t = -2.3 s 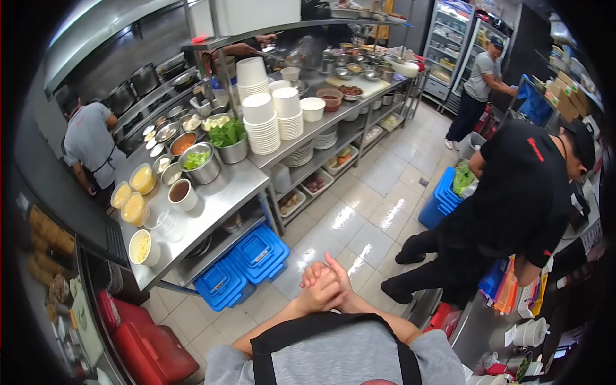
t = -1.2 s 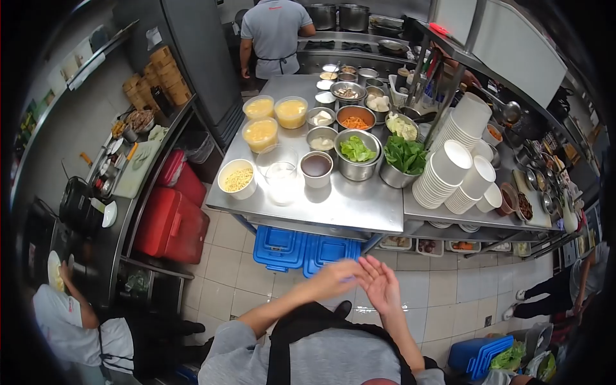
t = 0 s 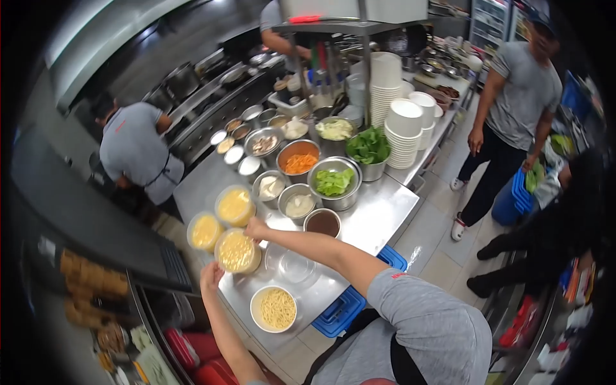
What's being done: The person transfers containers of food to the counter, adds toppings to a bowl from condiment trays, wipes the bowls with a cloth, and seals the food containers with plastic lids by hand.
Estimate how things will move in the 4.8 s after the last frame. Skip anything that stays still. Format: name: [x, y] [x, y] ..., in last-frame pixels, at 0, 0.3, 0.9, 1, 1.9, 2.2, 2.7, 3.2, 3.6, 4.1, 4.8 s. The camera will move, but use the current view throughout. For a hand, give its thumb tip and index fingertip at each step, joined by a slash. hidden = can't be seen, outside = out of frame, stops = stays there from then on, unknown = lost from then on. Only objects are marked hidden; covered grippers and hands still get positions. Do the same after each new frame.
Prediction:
clear tub of yellow soup: [237, 252] [236, 251] [263, 240] [294, 238] [442, 282] [484, 308] [540, 333] [559, 324] stops
left hand: [215, 262]/[218, 263] [214, 261]/[216, 262] [226, 243]/[228, 244] [252, 241]/[254, 241] [423, 274]/[424, 274] [479, 293]/[478, 294] [552, 314]/[546, 318] [572, 304]/[566, 310] [555, 326]/[556, 319] [516, 341]/[516, 328] outside
right hand: [244, 233]/[249, 236] [243, 233]/[249, 236] [282, 215]/[288, 221] [319, 216]/[323, 222] [471, 280]/[471, 282] [504, 320]/[503, 321] [547, 346]/[546, 347] [562, 337]/[560, 337] [557, 346]/[557, 345] [521, 337]/[518, 339] outside

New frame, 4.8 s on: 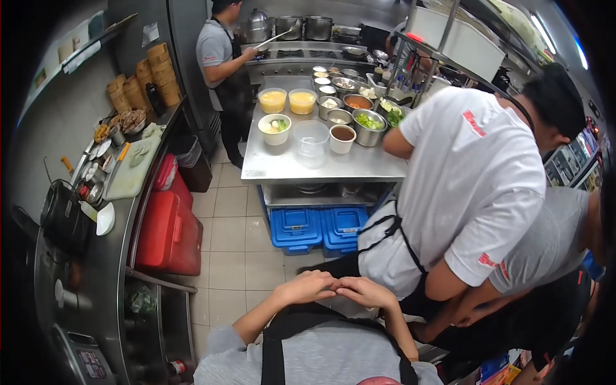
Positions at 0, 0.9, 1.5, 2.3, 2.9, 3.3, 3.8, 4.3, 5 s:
clear tub of yellow soup: [272, 100] [272, 100] [272, 100] [274, 101] [266, 85] [267, 104] [284, 269] outside outside
left hand: [333, 296]/[335, 287] [206, 191]/[211, 185] [238, 93]/[239, 95] [257, 94]/[256, 94] [258, 73]/[259, 73] [262, 86]/[263, 86] [300, 237]/[297, 236] outside outside
right hand: [341, 291]/[337, 289] [234, 178]/[232, 185] [277, 95]/[277, 96] [280, 101]/[280, 104] [274, 84]/[274, 88] [272, 109]/[271, 112] [278, 297]/[274, 297] outside outside

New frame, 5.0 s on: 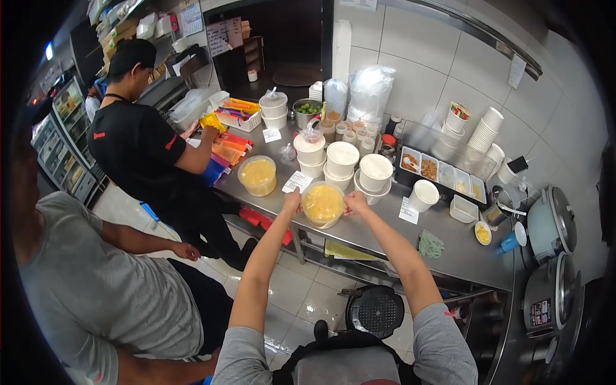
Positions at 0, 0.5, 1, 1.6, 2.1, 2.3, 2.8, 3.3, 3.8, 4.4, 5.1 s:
clear tub of yellow soup: hidden hidden hidden hidden hidden hidden hidden hidden hidden outside [364, 307]
left hand: [298, 187]/[301, 195] [318, 312]/[323, 305] outside unknown
right hand: [343, 199]/[346, 200] [340, 288]/[340, 288] outside unknown

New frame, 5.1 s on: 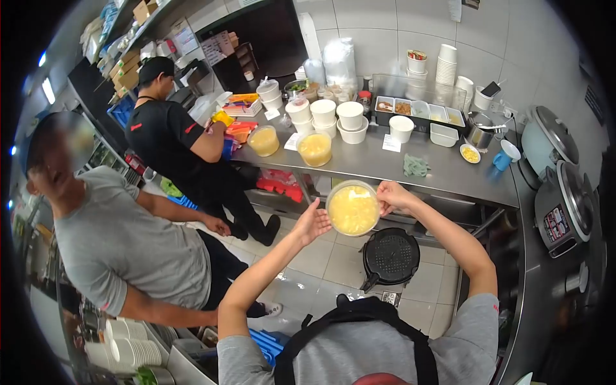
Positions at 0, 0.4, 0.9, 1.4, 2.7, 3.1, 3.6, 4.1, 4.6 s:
clear tub of yellow soup: [353, 209] [354, 175] [354, 150] stops
squeeze bottle of dark sauce: hidden hidden [337, 80] [337, 80] [253, 104] [259, 118] [272, 112] [317, 116] [321, 126]
left hand: [317, 198]/[325, 213] [328, 168]/[330, 176] [336, 150]/[338, 152] [308, 160]/[310, 160] [238, 183]/[243, 181] [225, 197]/[230, 195] [233, 182]/[238, 181] [249, 168]/[255, 167] [256, 162]/[261, 162]
right hand: [377, 198]/[379, 197] [374, 164]/[375, 164] [364, 134]/[366, 135] [337, 84]/[337, 82] [266, 113]/[261, 103] [264, 121]/[263, 118] [271, 121]/[271, 113] [328, 129]/[323, 117] [330, 137]/[328, 128]

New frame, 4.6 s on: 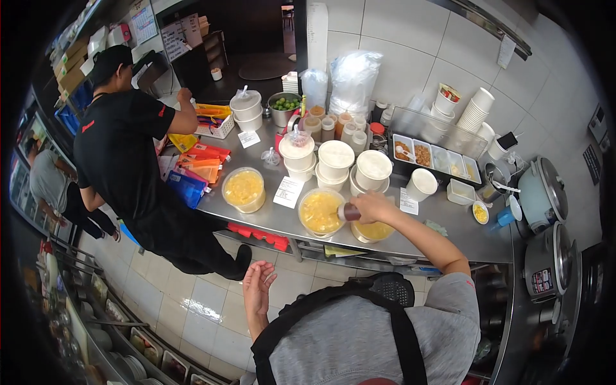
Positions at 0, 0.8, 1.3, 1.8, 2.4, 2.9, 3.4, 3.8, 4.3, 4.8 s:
squeeze bottle of dark sauce: [354, 212] [405, 231] [406, 226] [338, 111] [343, 126] [352, 117] hidden hidden hidden hidden
green cloth: [435, 229] [435, 229] hidden hidden hidden [428, 232] [457, 235] hidden hidden hidden
left hand: [257, 267]/[263, 264] [283, 250]/[290, 247] [277, 254]/[284, 252] [245, 284]/[251, 278] [263, 273]/[270, 268] [406, 251]/[412, 253] [427, 240]/[424, 235] [368, 242]/[365, 234] [208, 325]/[210, 315] [98, 330]/[98, 322]
right hand: [360, 220]/[353, 202] [408, 241]/[405, 223] [398, 233]/[396, 213] [332, 119]/[351, 88] [331, 137]/[337, 118] [433, 229]/[440, 220] [444, 218]/[446, 208] [391, 183]/[391, 170] [159, 292]/[150, 286] [107, 293]/[107, 293]

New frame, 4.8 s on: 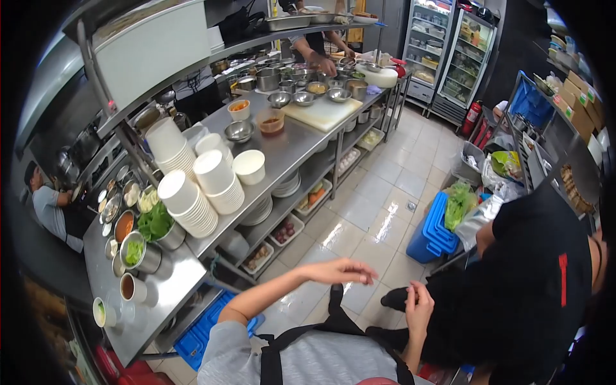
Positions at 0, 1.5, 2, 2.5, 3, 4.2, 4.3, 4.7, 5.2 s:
white paper bowl of orange food: [240, 109] [236, 114] [251, 85] [290, 107] [303, 183] outside outside hidden hidden
left hand: [365, 279]/[377, 275] [244, 118]/[238, 119] [252, 83]/[255, 85] [298, 107]/[298, 108] [331, 179]/[324, 181] outside outside outside unknown
right hand: [413, 290]/[413, 286] [354, 76]/[354, 76] [317, 70]/[316, 69] [313, 89]/[310, 89] [298, 124]/[296, 127] outside outside unknown

